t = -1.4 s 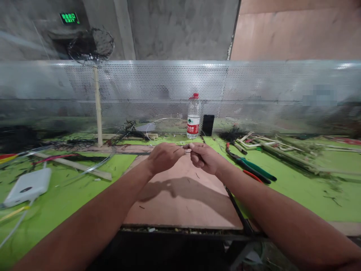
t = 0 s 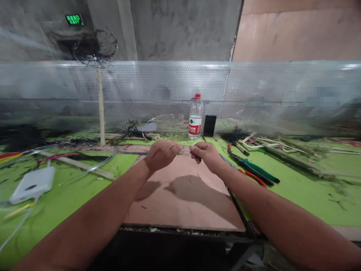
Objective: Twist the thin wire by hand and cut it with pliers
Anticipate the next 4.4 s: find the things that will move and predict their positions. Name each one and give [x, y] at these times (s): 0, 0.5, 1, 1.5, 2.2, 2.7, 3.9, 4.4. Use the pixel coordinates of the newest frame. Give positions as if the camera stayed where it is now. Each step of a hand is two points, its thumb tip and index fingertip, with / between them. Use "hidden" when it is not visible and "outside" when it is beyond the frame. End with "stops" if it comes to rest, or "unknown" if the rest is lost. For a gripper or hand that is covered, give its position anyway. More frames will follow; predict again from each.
left hand: [178, 149]/[179, 149] [184, 155]/[185, 156] [182, 149]/[181, 148] [182, 142]/[182, 147] [180, 144]/[179, 144] [187, 149]/[186, 156] [185, 157]/[183, 158] [184, 150]/[183, 148]
right hand: [190, 147]/[191, 154] [191, 146]/[189, 153] [192, 144]/[191, 151] [187, 155]/[182, 155] [185, 153]/[182, 148] [188, 150]/[189, 157] [192, 147]/[193, 152] [197, 140]/[194, 151]

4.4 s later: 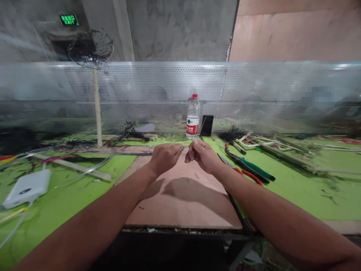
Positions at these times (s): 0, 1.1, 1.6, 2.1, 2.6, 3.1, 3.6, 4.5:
thin silver wire: [186, 148] [180, 147] [188, 156] [186, 151] [184, 146] [179, 139] [171, 125] [189, 149]
left hand: [182, 150]/[181, 149] [173, 148]/[173, 147] [181, 157]/[182, 157] [180, 155]/[180, 154] [180, 148]/[178, 149] [176, 141]/[176, 143] [161, 132]/[162, 133] [183, 150]/[177, 157]
right hand: [194, 140]/[192, 151] [191, 151]/[185, 149] [191, 141]/[187, 143] [190, 145]/[189, 135] [190, 145]/[187, 138] [183, 163]/[183, 164] [187, 157]/[190, 166] [186, 152]/[186, 154]

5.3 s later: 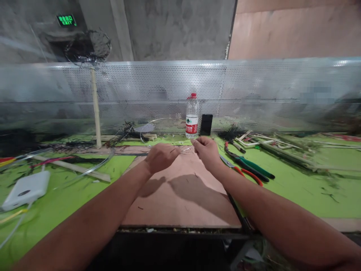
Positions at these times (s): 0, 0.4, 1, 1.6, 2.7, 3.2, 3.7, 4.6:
thin silver wire: [186, 149] [188, 152] [183, 145] [179, 138] [192, 151] [181, 152] [187, 153] [185, 146]
left hand: [177, 152]/[177, 153] [181, 157]/[183, 157] [180, 147]/[177, 149] [173, 142]/[172, 144] [184, 155]/[183, 155] [178, 153]/[180, 151] [180, 157]/[183, 155] [180, 149]/[180, 149]
right hand: [192, 139]/[195, 147] [187, 147]/[185, 142] [188, 145]/[186, 142] [201, 135]/[196, 151] [186, 145]/[189, 155] [184, 155]/[182, 153] [190, 143]/[189, 144] [189, 145]/[189, 144]

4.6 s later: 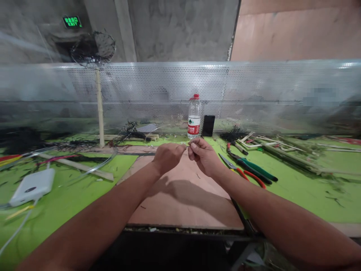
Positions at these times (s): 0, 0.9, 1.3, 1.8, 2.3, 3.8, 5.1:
thin silver wire: [188, 146] [190, 139] [180, 138] [187, 151] [189, 149] [186, 148] [186, 158]
left hand: [183, 149]/[183, 149] [183, 142]/[182, 150] [175, 141]/[175, 140] [183, 152]/[183, 150] [186, 152]/[187, 149] [182, 149]/[181, 151] [182, 162]/[176, 165]
right hand: [193, 145]/[192, 144] [189, 150]/[187, 151] [203, 139]/[194, 137] [187, 153]/[187, 154] [191, 149]/[194, 154] [192, 149]/[193, 151] [193, 163]/[191, 165]

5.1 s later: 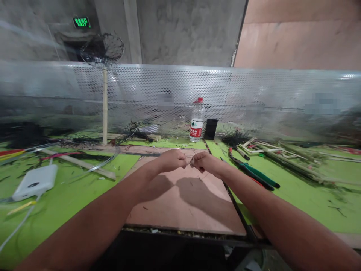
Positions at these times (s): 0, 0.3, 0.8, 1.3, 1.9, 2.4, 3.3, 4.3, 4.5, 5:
thin silver wire: [189, 160] [190, 155] [186, 147] [189, 151] [188, 153] [189, 153] [192, 152] [193, 158] [194, 156] [193, 150]
left hand: [185, 164]/[179, 167] [186, 152]/[184, 155] [190, 149]/[187, 154] [185, 151]/[187, 148] [184, 154]/[188, 152] [185, 153]/[188, 152] [190, 155]/[191, 151] [188, 158]/[191, 157] [188, 158]/[192, 158] [188, 154]/[189, 153]
right hand: [196, 166]/[194, 167] [193, 156]/[195, 162] [193, 150]/[196, 157] [192, 153]/[196, 160] [190, 157]/[192, 159] [191, 156]/[192, 158] [197, 152]/[200, 157] [194, 157]/[189, 156] [194, 157]/[190, 153] [198, 149]/[194, 147]

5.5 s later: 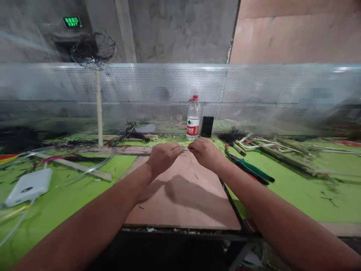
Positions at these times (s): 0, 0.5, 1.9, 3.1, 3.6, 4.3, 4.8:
left hand: [181, 152]/[181, 150] [182, 151]/[180, 154] [177, 144]/[178, 142] [181, 153]/[183, 151] [183, 153]/[183, 152] [180, 154]/[182, 154] [182, 150]/[181, 149]
right hand: [192, 149]/[190, 152] [191, 149]/[192, 151] [188, 153]/[184, 153] [186, 154]/[186, 154] [186, 152]/[192, 154] [187, 152]/[185, 153] [189, 148]/[187, 147]

